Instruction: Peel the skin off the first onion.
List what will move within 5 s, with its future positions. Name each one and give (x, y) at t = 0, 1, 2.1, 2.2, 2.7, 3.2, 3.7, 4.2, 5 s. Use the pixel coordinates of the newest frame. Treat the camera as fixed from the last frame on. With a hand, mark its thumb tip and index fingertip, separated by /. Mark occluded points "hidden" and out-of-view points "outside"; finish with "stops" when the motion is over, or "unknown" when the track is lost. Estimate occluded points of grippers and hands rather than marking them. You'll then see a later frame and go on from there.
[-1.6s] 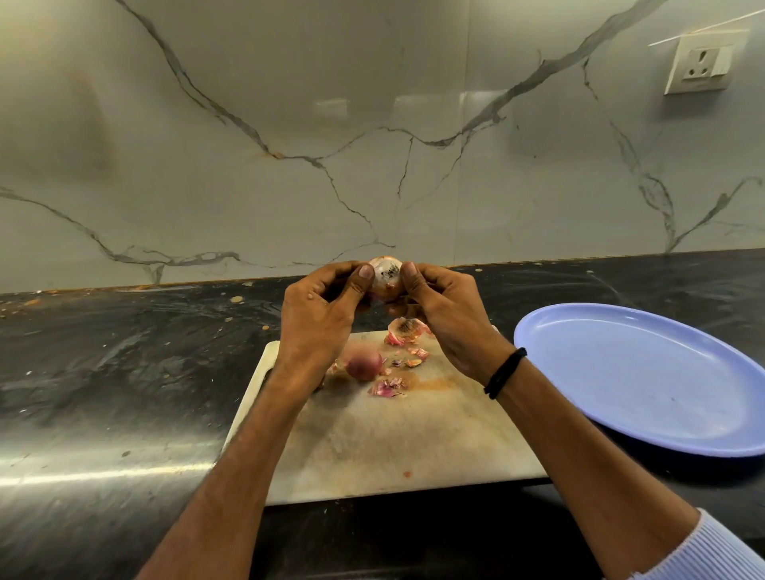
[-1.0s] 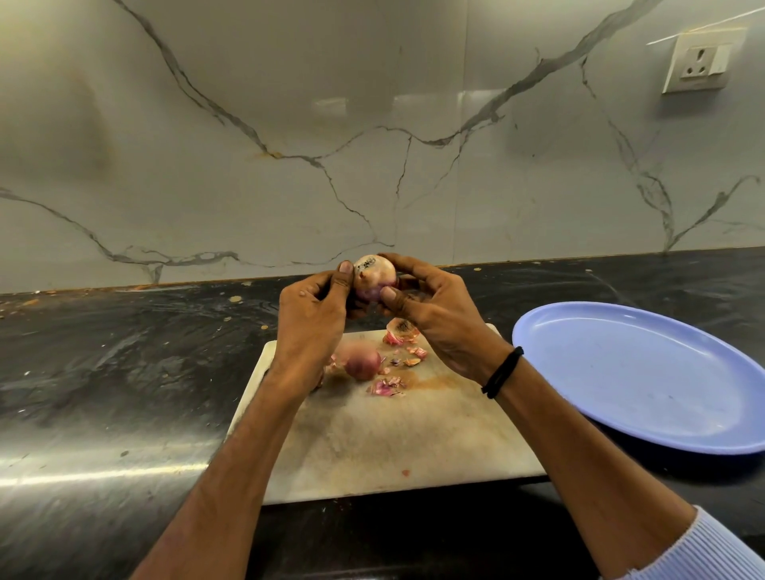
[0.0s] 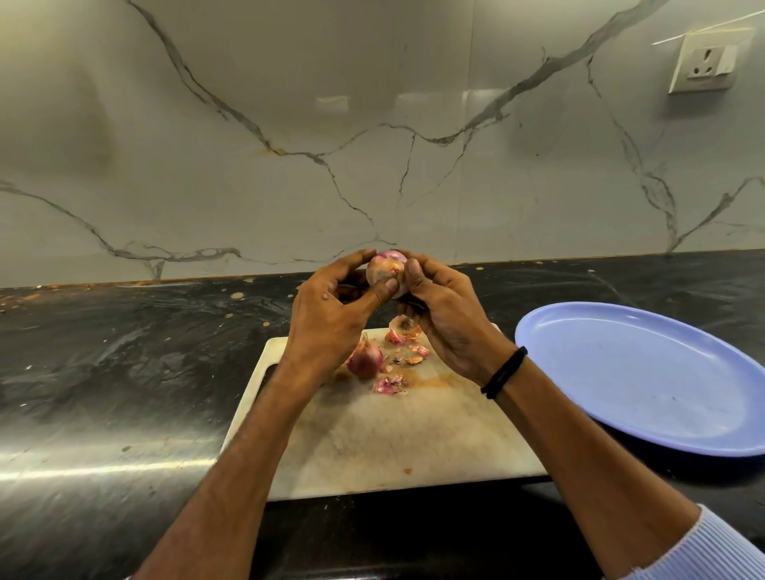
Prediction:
left hand: (392, 286)/(377, 247) (384, 282)/(371, 256) (385, 287)/(372, 280) (383, 286)/(368, 278) (367, 282)/(364, 288) (359, 272)/(363, 282) (379, 276)/(372, 265) (389, 279)/(370, 246) (378, 278)/(368, 250)
right hand: (412, 262)/(391, 257) (416, 260)/(391, 259) (390, 287)/(386, 266) (389, 288)/(386, 266) (393, 283)/(392, 263) (410, 270)/(403, 254) (411, 268)/(399, 252) (417, 260)/(393, 258) (402, 277)/(395, 249)

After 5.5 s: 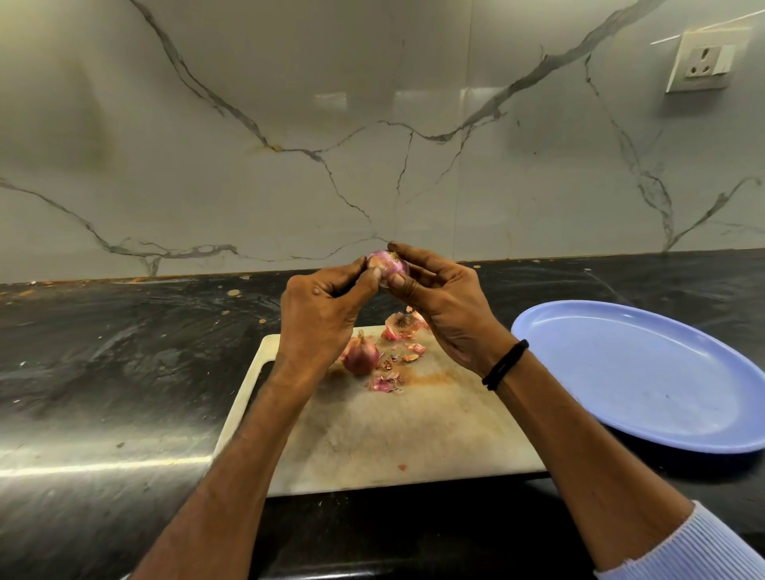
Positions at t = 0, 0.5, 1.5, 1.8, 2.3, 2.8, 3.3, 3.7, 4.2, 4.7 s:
left hand: (376, 272)/(368, 254) (369, 278)/(361, 258) (373, 285)/(370, 264) (365, 279)/(373, 269) (360, 277)/(365, 272) (369, 281)/(371, 273) (364, 276)/(366, 272) (362, 279)/(362, 269) (348, 271)/(356, 270) (361, 269)/(357, 253)
right hand: (395, 282)/(392, 250) (390, 296)/(394, 252) (388, 299)/(393, 254) (391, 293)/(397, 249) (388, 297)/(393, 252) (388, 302)/(391, 256) (390, 300)/(393, 253) (390, 301)/(391, 256) (395, 285)/(390, 258) (392, 280)/(384, 260)

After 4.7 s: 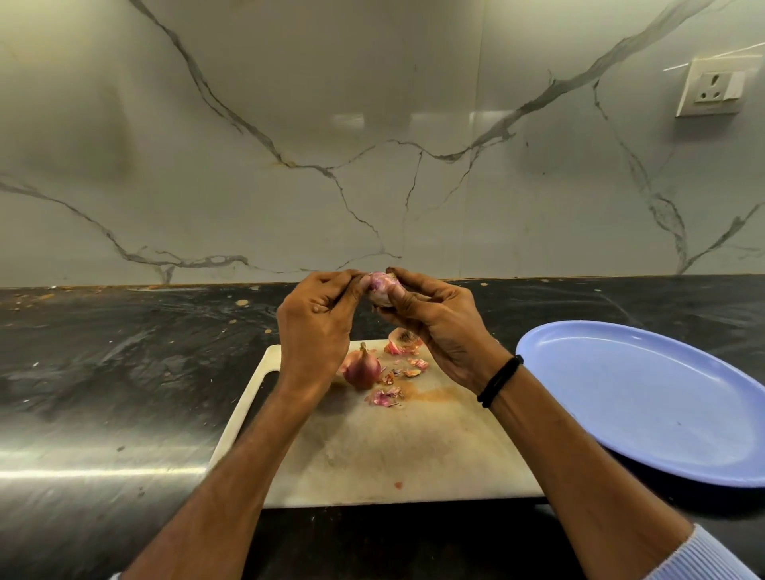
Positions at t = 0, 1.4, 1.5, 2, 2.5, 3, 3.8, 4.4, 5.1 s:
left hand: (364, 282)/(361, 267) (329, 303)/(341, 281) (346, 306)/(358, 274) (367, 291)/(371, 272) (369, 294)/(372, 270) (374, 293)/(377, 274) (371, 289)/(372, 268) stops
right hand: (395, 294)/(388, 274) (416, 277)/(389, 284) (417, 279)/(391, 283) (395, 288)/(401, 273) (399, 292)/(398, 270) (405, 294)/(401, 283) (403, 289)/(400, 276) stops

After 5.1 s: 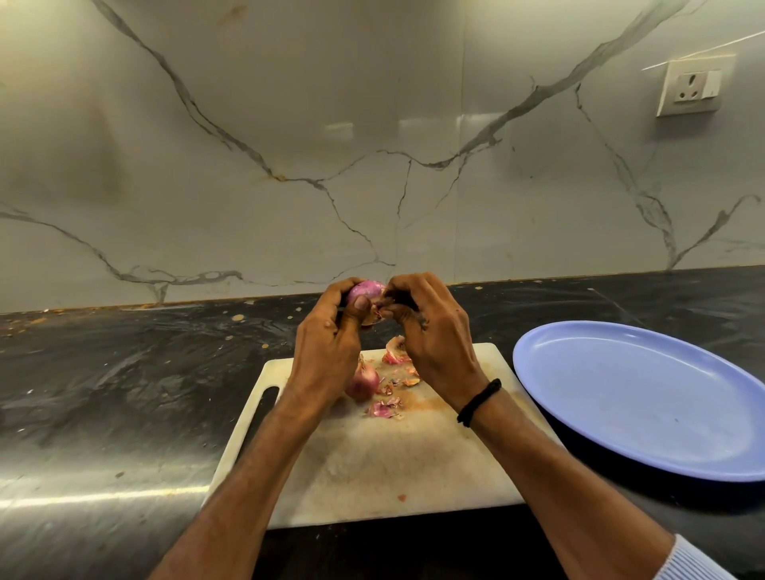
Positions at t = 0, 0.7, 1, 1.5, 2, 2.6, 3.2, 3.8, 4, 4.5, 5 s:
left hand: (362, 297)/(366, 282) (362, 300)/(366, 286) (359, 302)/(365, 288) (359, 297)/(365, 283) (358, 297)/(365, 285) (358, 297)/(367, 286) (342, 287)/(361, 280) (340, 284)/(364, 283) (344, 286)/(366, 287) (344, 284)/(364, 287) (349, 290)/(367, 295)
right hand: (392, 301)/(391, 289) (395, 300)/(390, 287) (394, 302)/(390, 297) (390, 301)/(386, 288) (390, 299)/(387, 288) (396, 295)/(391, 293) (410, 294)/(402, 288) (373, 314)/(379, 280) (377, 311)/(380, 285) (377, 309)/(385, 278) (375, 317)/(386, 300)

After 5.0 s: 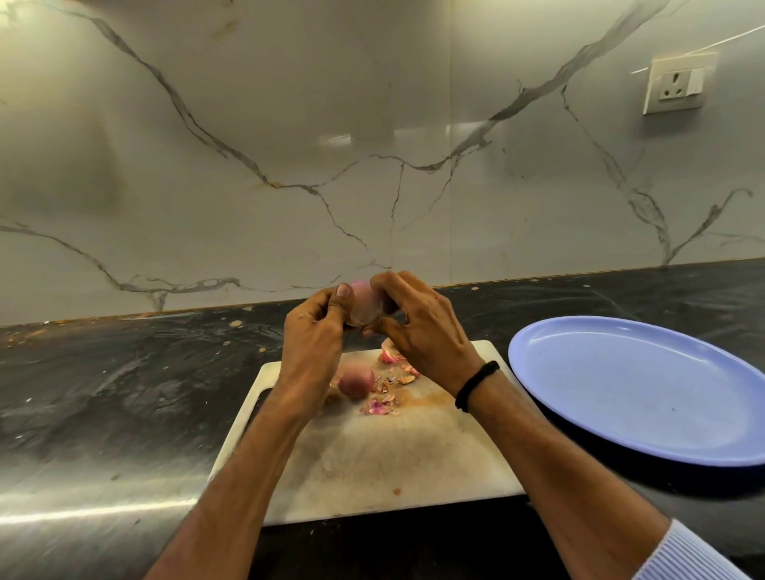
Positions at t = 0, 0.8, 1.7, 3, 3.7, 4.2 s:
small red onion: (362, 303) (361, 295) (352, 289) (344, 289) (356, 295) (358, 294)
left hand: (342, 286)/(360, 292) (342, 286)/(358, 280) (335, 287)/(344, 275) (347, 297)/(345, 278) (354, 297)/(357, 268) (365, 307)/(355, 266)
right hand: (368, 314)/(379, 296) (378, 293)/(380, 277) (376, 292)/(378, 267) (398, 291)/(394, 284) (376, 298)/(375, 292) (382, 306)/(376, 306)

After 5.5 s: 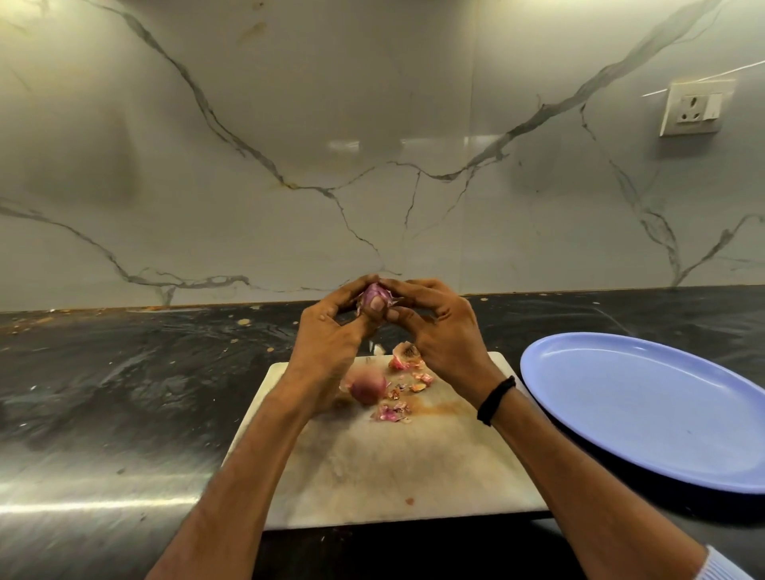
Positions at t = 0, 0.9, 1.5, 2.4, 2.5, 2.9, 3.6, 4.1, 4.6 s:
small red onion: (377, 301) (382, 303) (392, 303) (393, 307) (394, 309) (385, 310) (372, 307) stops
left hand: (384, 303)/(379, 276) (374, 310)/(382, 280) (377, 306)/(382, 285) (391, 313)/(393, 288) (395, 316)/(397, 290) (373, 316)/(389, 292) (349, 285)/(374, 284) (351, 285)/(373, 282) (361, 291)/(378, 286)
right hand: (388, 312)/(385, 277) (421, 299)/(413, 282) (415, 292)/(404, 286) (414, 295)/(411, 293) (415, 298)/(414, 297) (428, 306)/(424, 282) (378, 324)/(384, 282) (369, 325)/(383, 289) (375, 325)/(382, 297)

